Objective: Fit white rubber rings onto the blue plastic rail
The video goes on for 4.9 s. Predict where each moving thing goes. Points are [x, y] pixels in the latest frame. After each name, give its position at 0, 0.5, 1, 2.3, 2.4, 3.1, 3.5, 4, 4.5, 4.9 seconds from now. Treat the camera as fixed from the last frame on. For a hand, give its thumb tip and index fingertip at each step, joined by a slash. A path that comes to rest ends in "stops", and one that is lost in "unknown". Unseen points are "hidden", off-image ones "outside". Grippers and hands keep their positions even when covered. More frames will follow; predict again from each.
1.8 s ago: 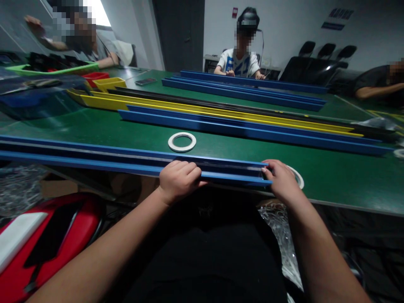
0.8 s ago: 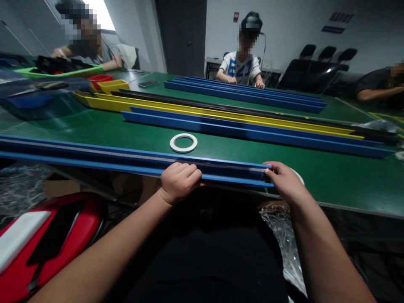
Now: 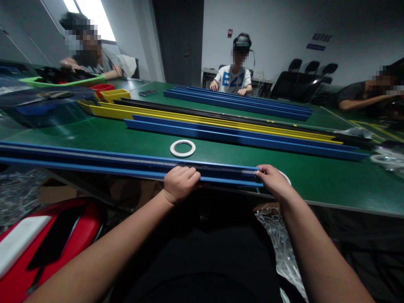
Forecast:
long blue plastic rail: [134, 167] [120, 165] [118, 165] [119, 165] [120, 165] [121, 166] [127, 165] [154, 170] [157, 167] [174, 168]
white tape ring with loose end: [283, 179] [283, 179] [283, 179] [283, 179] [283, 179] [278, 179] [278, 181] [298, 169] [266, 160] [282, 160]
left hand: [198, 178]/[193, 180] [201, 179]/[194, 181] [201, 180]/[194, 180] [198, 178]/[194, 181] [200, 177]/[194, 179] [209, 181]/[196, 176] [210, 181]/[197, 177] [248, 195]/[233, 186] [258, 193]/[250, 187] [182, 169]/[185, 154]
right hand: [256, 171]/[254, 172] [256, 172]/[255, 172] [255, 172]/[253, 169] [256, 174]/[253, 172] [255, 173]/[253, 174] [285, 172]/[282, 166] [283, 194]/[279, 187] [306, 177]/[305, 174] [268, 166]/[266, 163] [254, 172]/[255, 159]

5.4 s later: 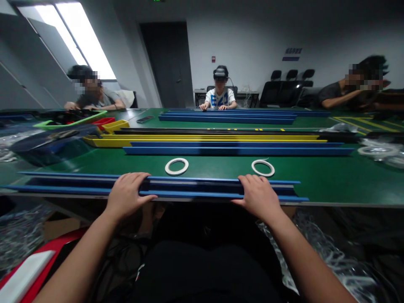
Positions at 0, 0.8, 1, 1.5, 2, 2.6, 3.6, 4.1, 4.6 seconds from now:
long blue plastic rail: [170, 188] [170, 189] [169, 196] [179, 193] [205, 186] [196, 189] [170, 130] hidden [121, 129]
left hand: [156, 193]/[151, 175] [148, 196]/[144, 177] [141, 201]/[145, 180] [146, 198]/[147, 181] [157, 197]/[155, 175] [182, 204]/[177, 176] [154, 196]/[112, 147] unknown
right hand: [232, 200]/[238, 180] [235, 205]/[242, 184] [237, 208]/[244, 187] [248, 202]/[255, 181] [262, 203]/[331, 190] unknown

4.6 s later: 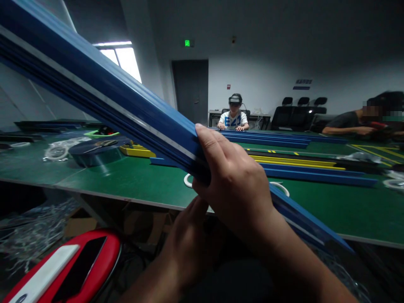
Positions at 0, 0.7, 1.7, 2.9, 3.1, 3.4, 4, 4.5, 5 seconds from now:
long blue plastic rail: [189, 151] [218, 195] [234, 197] [235, 199] [235, 199] [230, 199] [240, 197] [267, 201] [271, 202]
white tape ring with loose end: [278, 190] [278, 190] [278, 190] [278, 190] [278, 190] [278, 190] [245, 177] [253, 181] [250, 184]
white tape ring: [189, 180] [189, 180] [189, 180] [194, 158] stops
left hand: [215, 220]/[221, 200] [176, 195]/[175, 176] [189, 177]/[185, 172] [203, 167]/[201, 160] [198, 199]/[201, 180] [198, 201]/[195, 186] [224, 202]/[215, 189] [247, 204]/[235, 190] [246, 202]/[234, 191]
right hand: [202, 174]/[194, 129] [227, 208]/[216, 184] [226, 202]/[228, 187] unknown

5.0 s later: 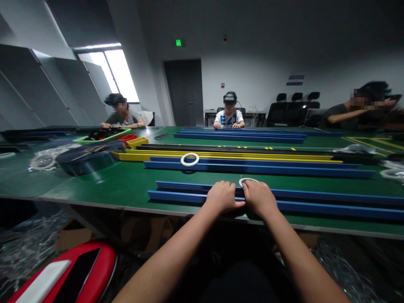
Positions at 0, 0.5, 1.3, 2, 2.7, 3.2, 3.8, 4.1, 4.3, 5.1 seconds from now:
long blue plastic rail: [271, 201] [274, 201] [276, 203] [270, 203] [267, 200] [266, 201] [271, 200] [276, 200] [274, 201] [306, 210]
white tape ring with loose end: [249, 183] [249, 186] [248, 187] [245, 185] [246, 185] [245, 183] [245, 183] [248, 184] [251, 185] [284, 192]
left hand: [246, 203]/[233, 192] [246, 203]/[234, 191] [245, 204]/[232, 192] [245, 203]/[232, 191] [245, 202]/[232, 189] [244, 201]/[232, 189] [244, 200]/[232, 189] [239, 200]/[235, 185] [208, 196]/[207, 179] [211, 204]/[202, 190]
right hand: [244, 185]/[245, 189] [241, 186]/[247, 194] [243, 185]/[248, 194] [243, 185]/[246, 191] [243, 183]/[246, 187] [244, 183]/[246, 187] [242, 183]/[248, 191] [241, 185]/[248, 192] [241, 186]/[247, 192] [280, 194]/[286, 203]

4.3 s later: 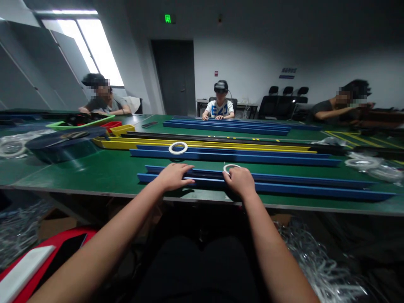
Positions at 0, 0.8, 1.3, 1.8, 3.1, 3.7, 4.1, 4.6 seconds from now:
long blue plastic rail: [252, 184] [278, 191] [275, 188] [246, 185] [235, 183] stops
white tape ring with loose end: [233, 170] [262, 176] [248, 162] [192, 175] [191, 177] [196, 174] [200, 174] [209, 170]
left hand: [193, 181]/[194, 166] [196, 188]/[188, 176] [187, 183]/[187, 173] [176, 177]/[180, 172] [178, 178]/[179, 177] [171, 173]/[170, 176] [173, 177]/[172, 178] [173, 180]/[172, 182]
right hand: [225, 172]/[231, 177] [258, 179]/[263, 186] [249, 167]/[249, 173] [192, 183]/[195, 182] [192, 186]/[196, 185] [195, 183]/[192, 178] [196, 184]/[192, 180] [197, 188]/[195, 181]

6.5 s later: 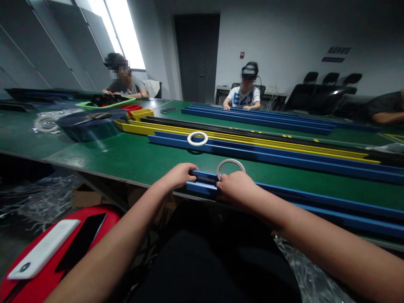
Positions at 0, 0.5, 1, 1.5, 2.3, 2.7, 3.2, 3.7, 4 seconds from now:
long blue plastic rail: [290, 202] [294, 202] [296, 202] [297, 202] [299, 201] [295, 202] [280, 200] [275, 200] [274, 199]
white tape ring with loose end: [231, 170] [255, 175] [268, 176] [266, 180] [263, 177] [249, 176] [251, 178] [249, 173] [247, 173]
left hand: [194, 178]/[199, 175] [196, 177]/[199, 177] [197, 178]/[199, 176] [200, 178]/[205, 175] [217, 181]/[219, 181] [205, 181]/[207, 181] [185, 177]/[189, 177] stops
right hand: [220, 198]/[224, 188] [243, 197]/[229, 181] [256, 202]/[241, 183] [250, 205]/[240, 187] [245, 203]/[244, 190] [231, 203]/[228, 188] [239, 196]/[224, 185] [234, 202]/[228, 186] [233, 202]/[230, 188]

